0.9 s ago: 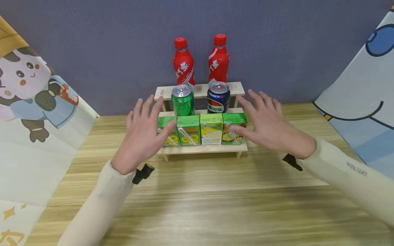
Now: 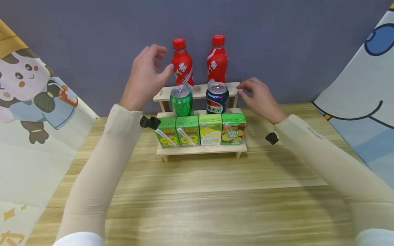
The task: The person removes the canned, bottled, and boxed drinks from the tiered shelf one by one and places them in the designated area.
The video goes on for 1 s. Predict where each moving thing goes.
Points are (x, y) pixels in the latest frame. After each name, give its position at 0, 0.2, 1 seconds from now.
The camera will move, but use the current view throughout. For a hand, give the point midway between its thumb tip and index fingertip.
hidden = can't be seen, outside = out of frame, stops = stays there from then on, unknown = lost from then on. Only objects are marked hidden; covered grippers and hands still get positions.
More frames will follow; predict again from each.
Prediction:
left hand: (171, 56) (174, 52) (185, 40)

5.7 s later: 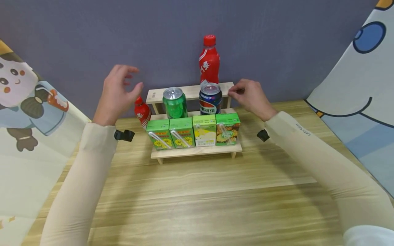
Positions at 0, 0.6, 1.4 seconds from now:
left hand: (140, 76) (160, 61) (209, 47)

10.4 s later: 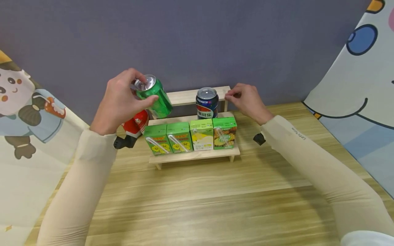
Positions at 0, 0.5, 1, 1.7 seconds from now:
green soda can: hidden (128, 100) (125, 113) (135, 132)

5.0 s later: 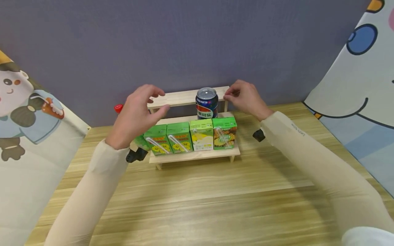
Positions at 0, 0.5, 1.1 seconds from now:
left hand: (167, 102) (188, 98) (207, 97)

